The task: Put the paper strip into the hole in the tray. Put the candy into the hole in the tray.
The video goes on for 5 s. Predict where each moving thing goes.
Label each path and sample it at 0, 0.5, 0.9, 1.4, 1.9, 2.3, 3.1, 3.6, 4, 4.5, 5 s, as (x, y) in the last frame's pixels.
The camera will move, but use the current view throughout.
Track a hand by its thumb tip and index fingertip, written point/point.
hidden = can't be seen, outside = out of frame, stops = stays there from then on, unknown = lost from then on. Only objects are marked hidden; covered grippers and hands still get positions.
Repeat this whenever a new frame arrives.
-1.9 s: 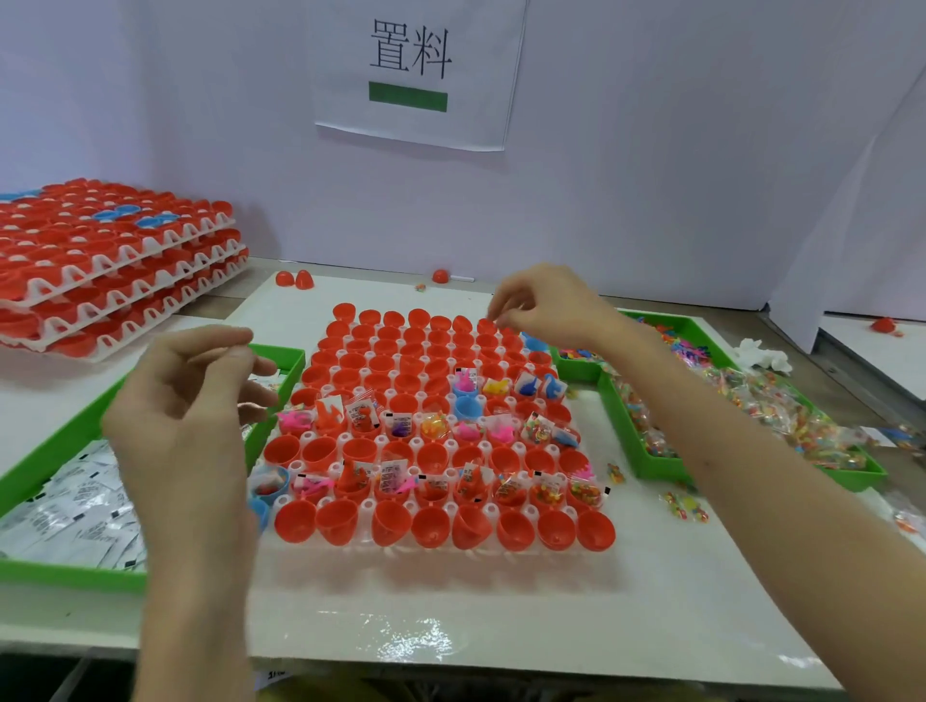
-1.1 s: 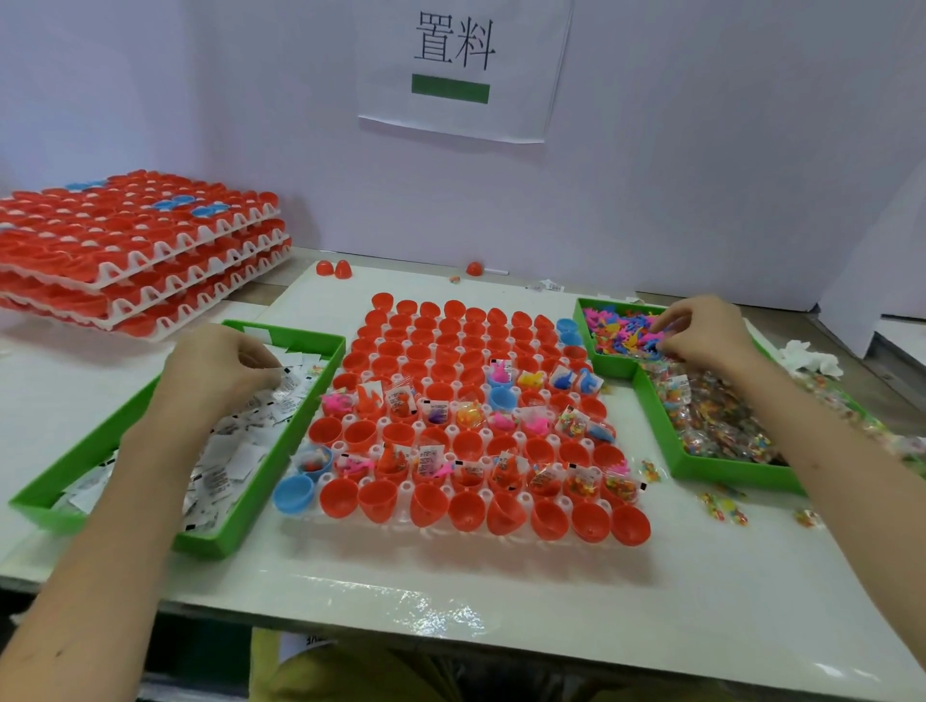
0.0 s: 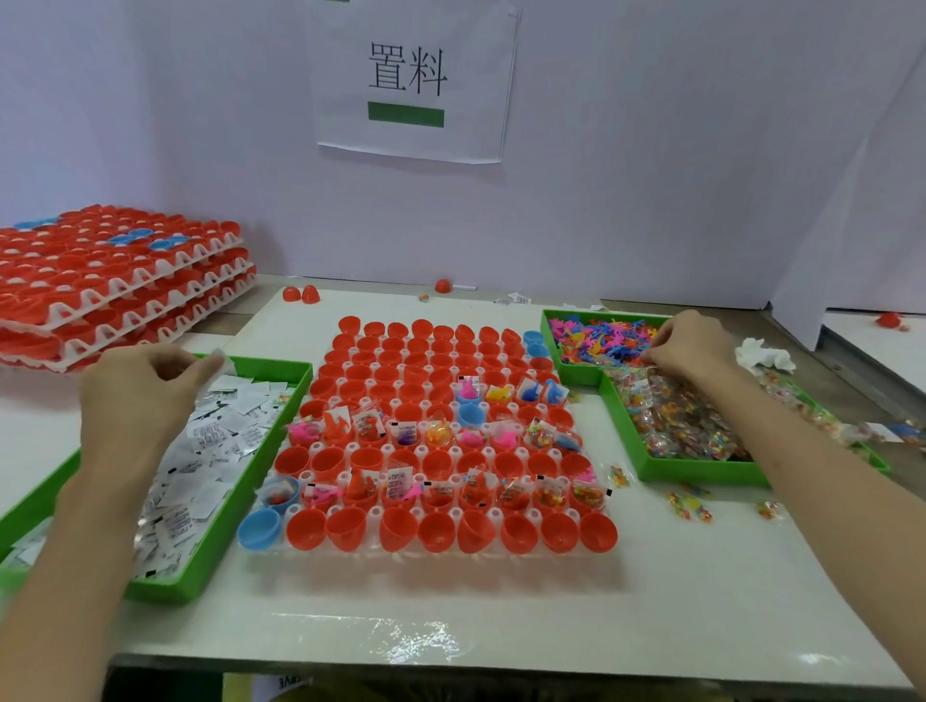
dark blue toy figure: hidden hidden (668, 335) (669, 300) (567, 332) (585, 368) (523, 368) (527, 370) (534, 379) (571, 383) (565, 381)
white paper strip: (218, 363) (219, 368) (206, 364) (212, 343) (529, 334) (556, 367) (516, 375) (523, 377) (535, 390) (569, 392) (564, 391)
clear candy packet: hidden hidden hidden hidden hidden hidden hidden (666, 435) (677, 398) (652, 356) (697, 427)
left hand: (224, 348)/(211, 373) (214, 369)/(209, 359) (224, 385)/(213, 347) (213, 335)/(204, 324) (528, 326)/(521, 316) (546, 363)/(558, 339) (525, 388)/(519, 340) (525, 384)/(519, 343) (533, 395)/(534, 362) (569, 402)/(571, 366) (567, 398)/(566, 361)
right hand: (641, 353)/(650, 356) (652, 332)/(650, 328) (658, 342)/(664, 338) (663, 301)/(662, 311) (575, 346)/(559, 315) (593, 389)/(594, 349) (685, 361)/(685, 360) (670, 436)/(669, 425) (691, 393)/(695, 370) (658, 348)/(666, 334) (727, 416)/(702, 403)

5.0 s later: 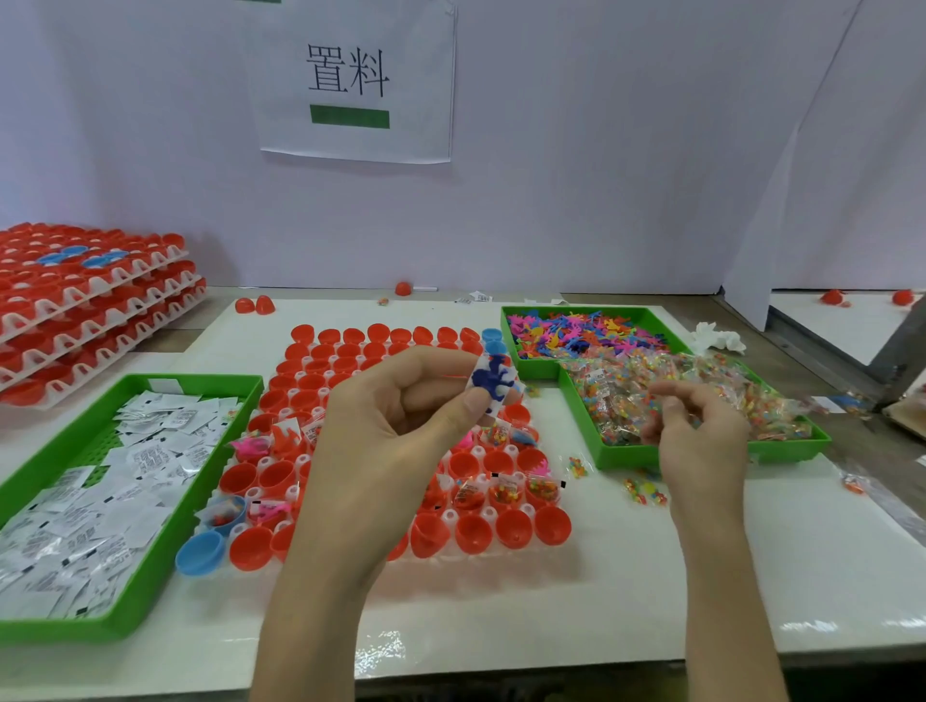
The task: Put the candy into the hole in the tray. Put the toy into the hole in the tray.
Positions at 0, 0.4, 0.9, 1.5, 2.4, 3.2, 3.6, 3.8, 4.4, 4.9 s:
dark blue toy figure: (491, 376) (491, 379) (505, 390) (510, 417) (462, 417) (390, 378) (393, 387) stops
white paper strip: (491, 386) (489, 388) (505, 397) (504, 418) (459, 423) (391, 386) (393, 394) stops
clear candy packet: (647, 412) (627, 400) (554, 358) (501, 399) (464, 413) (394, 382) (397, 391) stops
left hand: (493, 394)/(492, 357) (491, 396)/(490, 358) (504, 403)/(515, 380) (505, 431)/(491, 384) (469, 433)/(460, 420) (275, 369)/(278, 357) (268, 371)/(270, 361) (267, 372)/(270, 362) (243, 393)/(255, 378) (197, 472)/(209, 452)
right hand: (674, 399)/(649, 389) (647, 402)/(628, 380) (567, 350)/(569, 331) (524, 401)/(514, 390) (465, 422)/(462, 412) (380, 369)/(379, 367) (381, 377)/(383, 375) (379, 383)/(385, 382) (427, 312)/(419, 314) (600, 347)/(599, 343)

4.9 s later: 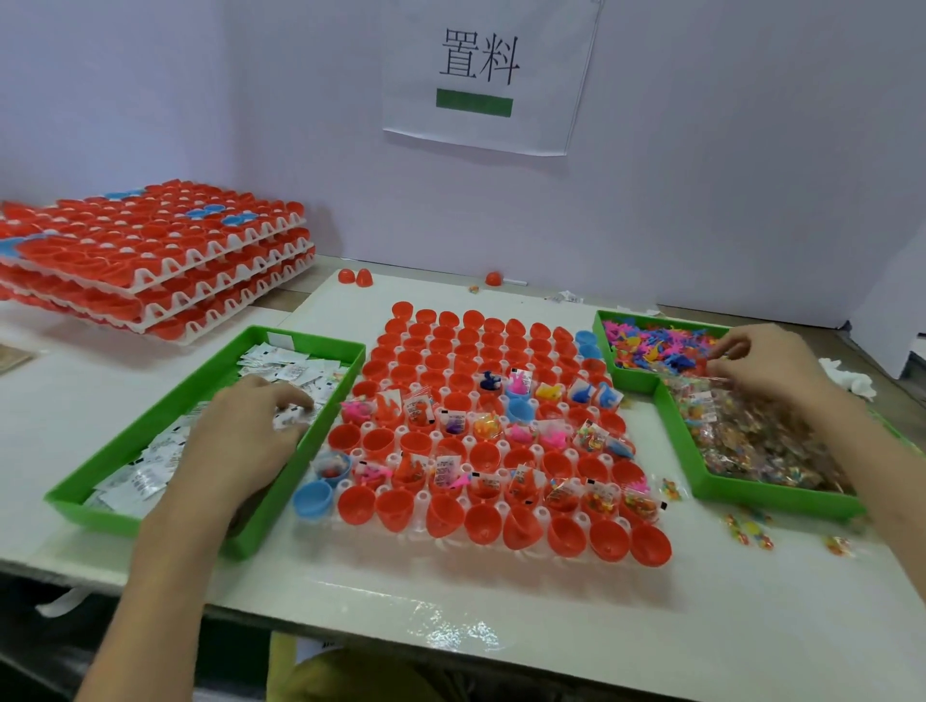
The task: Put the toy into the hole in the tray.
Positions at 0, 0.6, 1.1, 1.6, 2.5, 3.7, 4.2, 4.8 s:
pink toy figure: hidden hidden (716, 353) (717, 320) (600, 381) (594, 403) (605, 405) (595, 407)
white paper strip: (294, 415) (285, 410) (278, 381) (262, 353) (585, 386) (596, 399) (601, 400) (592, 402)
clear candy packet: hidden hidden hidden hidden hidden (711, 453) (725, 400) (609, 397)
left hand: (306, 425)/(317, 408) (310, 403)/(311, 408) (296, 381)/(293, 368) (246, 325)/(237, 323) (578, 379)/(605, 360) (608, 407)/(612, 377) (619, 413)/(615, 379) (609, 401)/(595, 360)
right hand: (706, 368)/(705, 364) (719, 371)/(712, 361) (718, 349)/(719, 352) (714, 315)/(713, 314) (605, 385)/(622, 373) (713, 456)/(719, 433) (747, 387)/(763, 376) (622, 387)/(617, 374)

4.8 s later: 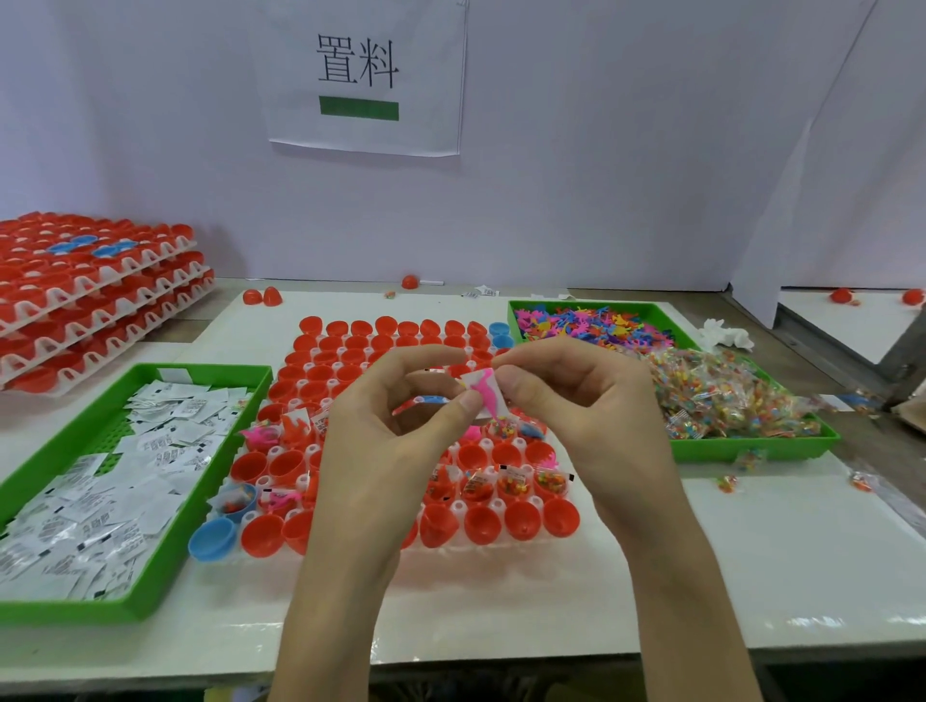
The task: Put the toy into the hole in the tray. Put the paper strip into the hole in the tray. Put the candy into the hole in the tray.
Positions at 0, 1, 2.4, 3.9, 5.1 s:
pink toy figure: (486, 395) (469, 429) (359, 388) (370, 378) (370, 378)
white paper strip: (483, 391) (465, 429) (359, 384) (374, 374) (374, 374)
clear candy packet: (499, 384) (479, 432) (369, 392) stops
white paper strip: hidden hidden hidden (163, 441) (161, 406)
left hand: (486, 388)/(470, 351) (485, 437)/(474, 388) (166, 389)/(161, 371) (163, 459)/(151, 446) (165, 394)/(155, 392)
right hand: (499, 373)/(493, 362) (479, 434)/(472, 421) (362, 369)/(368, 368) (564, 329)/(561, 327) (553, 340)/(551, 323)

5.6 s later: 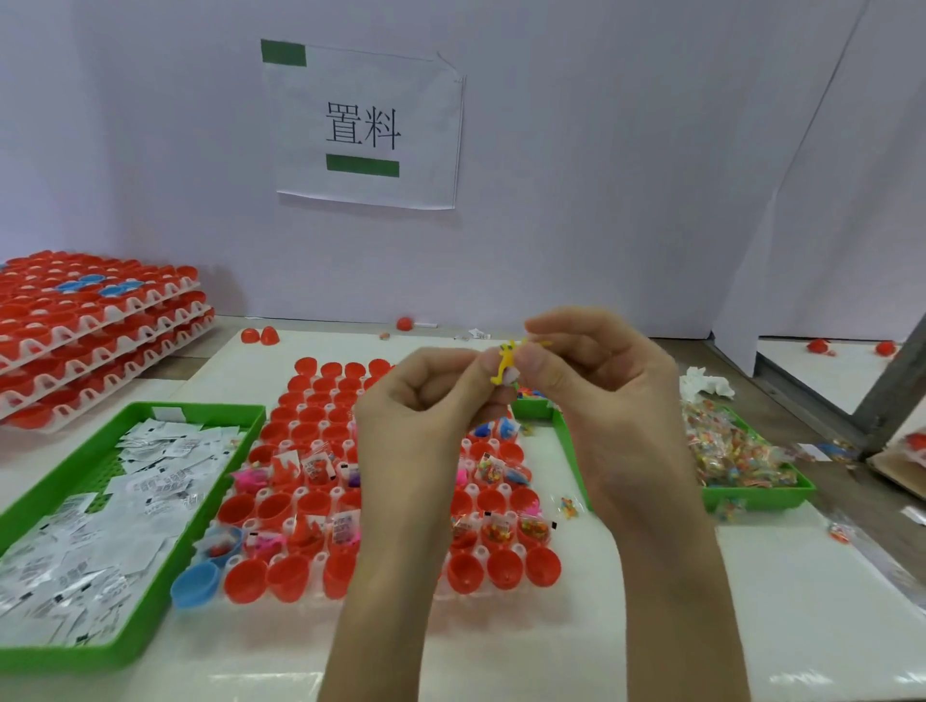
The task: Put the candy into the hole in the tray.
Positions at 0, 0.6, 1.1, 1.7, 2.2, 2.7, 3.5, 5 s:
yellow toy figure: (505, 362) (497, 412) (456, 411) (486, 417) (510, 430) (504, 426) (376, 405) hidden
white paper strip: (505, 371) (498, 423) (459, 412) (490, 417) (507, 425) (498, 422) (374, 406) hidden
clear candy packet: hidden hidden (609, 456) (593, 422) (523, 420) (509, 432) (379, 412) hidden
left hand: (499, 361)/(496, 357) (496, 416)/(503, 389) (450, 418)/(451, 396) (484, 431)/(487, 405) (512, 438)/(512, 411) (501, 435)/(488, 408) (386, 408)/(372, 404) (186, 505)/(182, 508)
right hand: (515, 349)/(528, 325) (508, 411)/(502, 393) (609, 468)/(606, 444) (621, 420)/(604, 406) (519, 401)/(524, 386) (527, 409)/(514, 392) (366, 413)/(368, 392) (318, 417)/(310, 403)

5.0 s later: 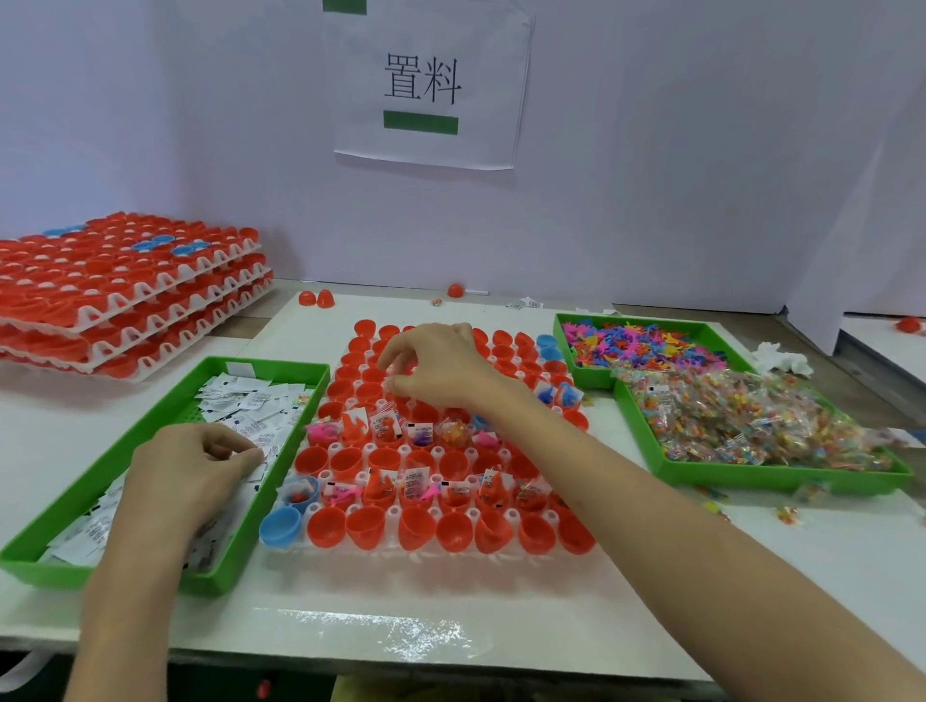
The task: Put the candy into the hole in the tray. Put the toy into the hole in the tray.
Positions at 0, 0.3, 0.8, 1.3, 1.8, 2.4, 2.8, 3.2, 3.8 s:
orange-yellow toy figure: hidden hidden hidden (620, 325) (611, 287) (575, 368) (575, 393) (558, 405) (577, 420)
white paper strip: hidden (256, 448) (229, 420) (229, 402) (491, 316) (556, 358) (566, 403) (555, 412) (572, 425)
left hand: (263, 454)/(261, 456) (257, 441)/(259, 447) (206, 398)/(220, 397) (234, 419)/(230, 389) (499, 307)/(496, 299) (548, 359)/(560, 340) (569, 384)/(583, 378) (559, 412)/(574, 390) (576, 430)/(581, 412)
right hand: (383, 376)/(375, 362) (527, 299)/(514, 294) (610, 343)/(606, 349) (625, 303)/(621, 307) (623, 282)/(618, 261) (589, 360)/(582, 343) (569, 385)/(580, 351) (661, 364)/(659, 348) (705, 425)/(702, 414)

